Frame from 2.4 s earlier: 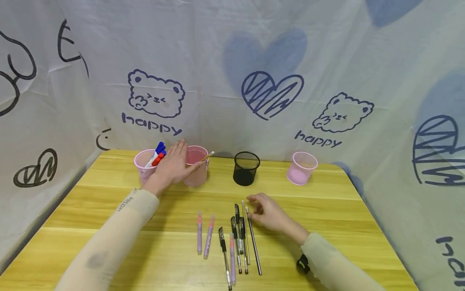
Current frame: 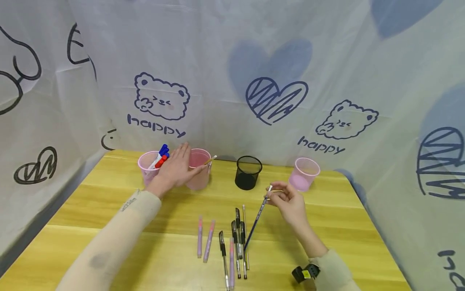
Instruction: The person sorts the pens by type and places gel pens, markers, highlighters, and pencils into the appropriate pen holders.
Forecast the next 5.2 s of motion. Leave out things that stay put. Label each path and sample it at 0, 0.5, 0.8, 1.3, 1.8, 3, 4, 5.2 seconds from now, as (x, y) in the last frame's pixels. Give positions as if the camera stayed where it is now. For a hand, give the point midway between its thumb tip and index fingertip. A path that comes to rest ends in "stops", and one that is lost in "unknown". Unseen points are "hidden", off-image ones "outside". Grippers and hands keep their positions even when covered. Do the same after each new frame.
dark blue pencil with white eraser: (257, 219) (254, 184) (252, 171) (246, 154) (235, 141) (214, 155) (205, 164) hidden
right hand: (266, 188) (273, 168) (272, 158) (265, 143) (253, 131) (222, 145) (214, 157) (240, 183)

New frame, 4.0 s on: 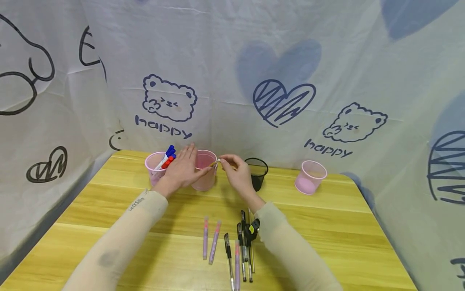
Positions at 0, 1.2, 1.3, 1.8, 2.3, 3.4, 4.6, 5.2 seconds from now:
yellow pencil with white eraser: (252, 244) (252, 244) (252, 244) (252, 244) (252, 244) (255, 239) (265, 234) (264, 217)
right hand: (220, 158) (246, 185) (247, 190) (246, 208) (245, 209) (248, 208) (256, 198) (258, 187)

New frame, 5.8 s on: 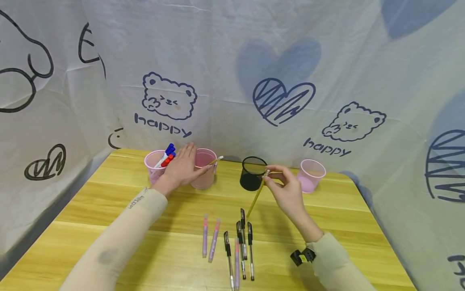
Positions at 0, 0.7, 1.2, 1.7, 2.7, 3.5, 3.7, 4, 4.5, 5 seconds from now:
yellow pencil with white eraser: (257, 195) (252, 166) (252, 153) (242, 148) (221, 155) (215, 161) stops
right hand: (262, 172) (267, 154) (269, 145) (258, 139) (233, 143) (226, 149) (224, 151) (222, 153) (226, 154) (242, 157)

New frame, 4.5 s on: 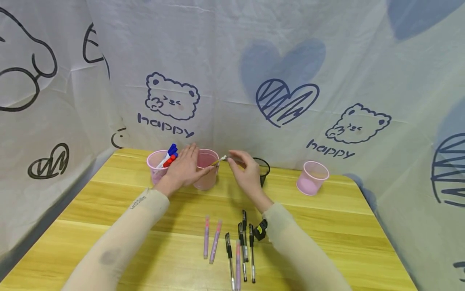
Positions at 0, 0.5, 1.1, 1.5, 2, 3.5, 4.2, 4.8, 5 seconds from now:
right hand: (228, 155) (245, 158) (256, 162) (257, 163) (259, 166) unknown

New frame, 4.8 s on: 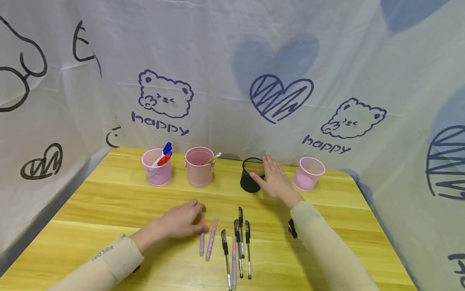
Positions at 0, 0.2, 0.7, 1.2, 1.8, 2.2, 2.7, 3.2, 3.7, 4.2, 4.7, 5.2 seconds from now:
pink and purple highlighter: (202, 237) (202, 236) (200, 235) (198, 231) (206, 212) (220, 193) (237, 166) (247, 164) (248, 171) hidden hidden hidden
left hand: (207, 215) (207, 217) (206, 217) (206, 211) (213, 193) (222, 177) (236, 157) (244, 156) (244, 163) (246, 166) (240, 166) (231, 175)

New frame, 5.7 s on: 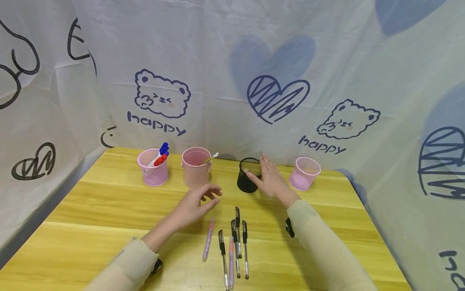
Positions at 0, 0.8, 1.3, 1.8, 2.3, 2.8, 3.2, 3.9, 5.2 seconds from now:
pink and purple highlighter: (209, 239) (209, 239) (209, 239) (209, 239) (208, 234) (208, 226) (213, 217) (226, 189) (244, 161)
left hand: (220, 192) (215, 218) (217, 222) (217, 222) (216, 218) (216, 209) (219, 200) (228, 176) (239, 154)

